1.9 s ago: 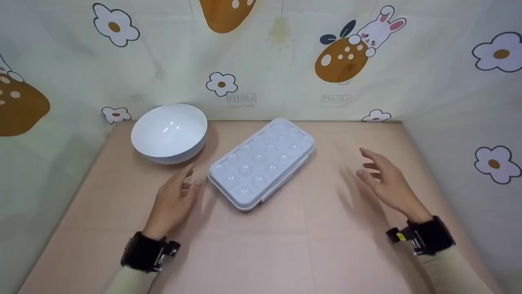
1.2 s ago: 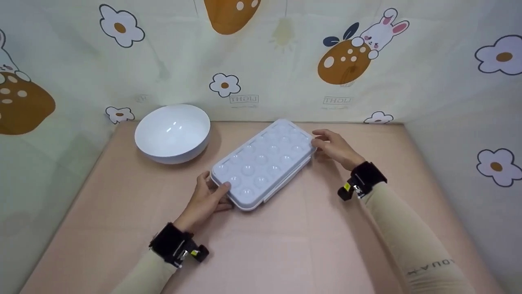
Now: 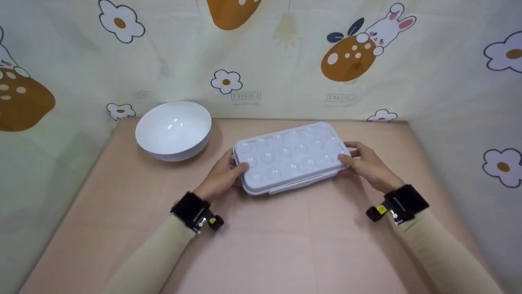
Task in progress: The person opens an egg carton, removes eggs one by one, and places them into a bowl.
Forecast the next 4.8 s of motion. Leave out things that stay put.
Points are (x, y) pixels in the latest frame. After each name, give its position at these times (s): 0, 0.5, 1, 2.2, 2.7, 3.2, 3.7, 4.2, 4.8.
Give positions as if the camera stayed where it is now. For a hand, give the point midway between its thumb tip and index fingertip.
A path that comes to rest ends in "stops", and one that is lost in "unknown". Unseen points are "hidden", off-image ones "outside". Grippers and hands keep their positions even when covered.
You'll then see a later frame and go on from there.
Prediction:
white plastic egg carton: (292, 158) (310, 154) (317, 158) (325, 160) stops
left hand: (240, 157) (255, 142) (263, 143) (270, 147) (270, 147) (241, 140) (154, 128) (140, 142) (148, 151)
right hand: (338, 152) (355, 161) (362, 166) (371, 166) (371, 165) (352, 157) (289, 150) (266, 151) (259, 150)

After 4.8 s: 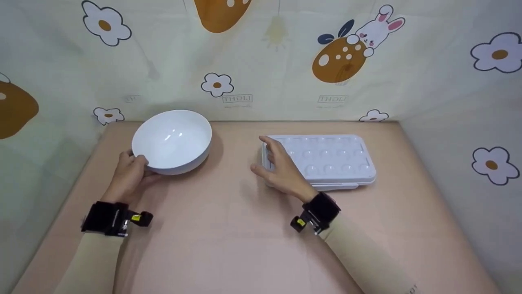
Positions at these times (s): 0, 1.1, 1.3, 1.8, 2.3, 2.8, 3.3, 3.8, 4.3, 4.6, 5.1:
white bowl: (172, 142) (211, 166) stops
left hand: (137, 156) (171, 170) (170, 167) (231, 167) (289, 182) (293, 182) (294, 177) (296, 177) stops
right hand: (253, 154) (238, 179) (245, 178) (295, 168) (329, 175) (334, 178) (333, 176) (335, 173) (333, 173) (332, 174) (334, 179)

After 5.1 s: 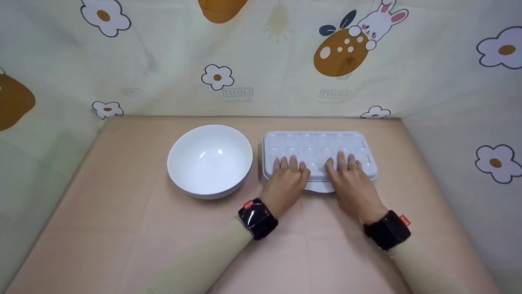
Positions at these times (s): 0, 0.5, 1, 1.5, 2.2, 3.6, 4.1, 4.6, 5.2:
white plastic egg carton: (319, 158) (320, 158) (319, 155) (318, 151) (317, 146) stops
left hand: (298, 172) (284, 174) (268, 165) (269, 171) stops
right hand: (334, 173) (332, 174) (345, 157) (355, 127) (358, 96) (361, 98) (356, 103) (356, 107) (354, 111)

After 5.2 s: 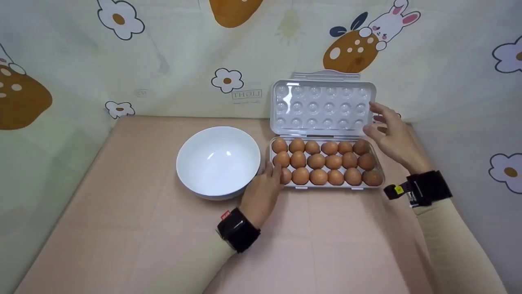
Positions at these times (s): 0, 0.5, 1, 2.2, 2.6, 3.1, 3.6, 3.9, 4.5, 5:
brown egg: (285, 176) (285, 176) (285, 176) (280, 175) (277, 159) (271, 163) (259, 159) (237, 149) (216, 159) (212, 163)
left hand: (279, 176) (272, 162) (242, 160) (243, 156) (254, 156) (269, 166) (256, 162) (237, 154) (214, 163) (210, 164)
right hand: (364, 116) (333, 143) (297, 172) (276, 179) (275, 158) (273, 161) (274, 160) (285, 162) (295, 167) (297, 168)

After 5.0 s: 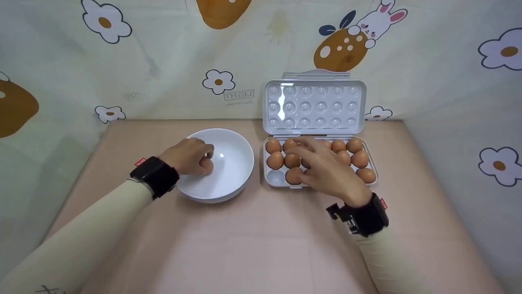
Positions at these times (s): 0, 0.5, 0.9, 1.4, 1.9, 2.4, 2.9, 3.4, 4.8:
brown egg: (294, 176) (294, 176) (294, 176) (294, 176) (294, 176) (294, 176) (293, 175) (293, 160) (280, 156)
left hand: (204, 167) (200, 167) (210, 160) (252, 162) (280, 171) (281, 175) (279, 173) (276, 161) (278, 157)
right hand: (291, 168) (290, 169) (291, 170) (294, 172) (293, 178) (293, 182) (295, 181) (288, 162) (281, 156)

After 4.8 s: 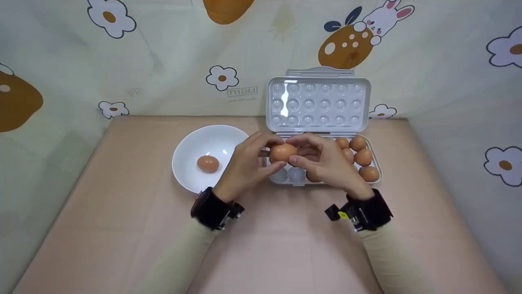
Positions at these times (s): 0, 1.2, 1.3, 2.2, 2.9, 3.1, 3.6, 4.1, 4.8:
brown egg: (283, 153) (231, 140) (228, 140) (211, 153) (209, 159) (213, 159) stops
left hand: (281, 154) (230, 144) (227, 145) (210, 156) (209, 159) (209, 158) (235, 148) (280, 163) (293, 175)
right hand: (284, 153) (291, 157) (291, 157) (291, 160) (291, 160) (291, 159) (304, 161) (315, 170) (318, 179)

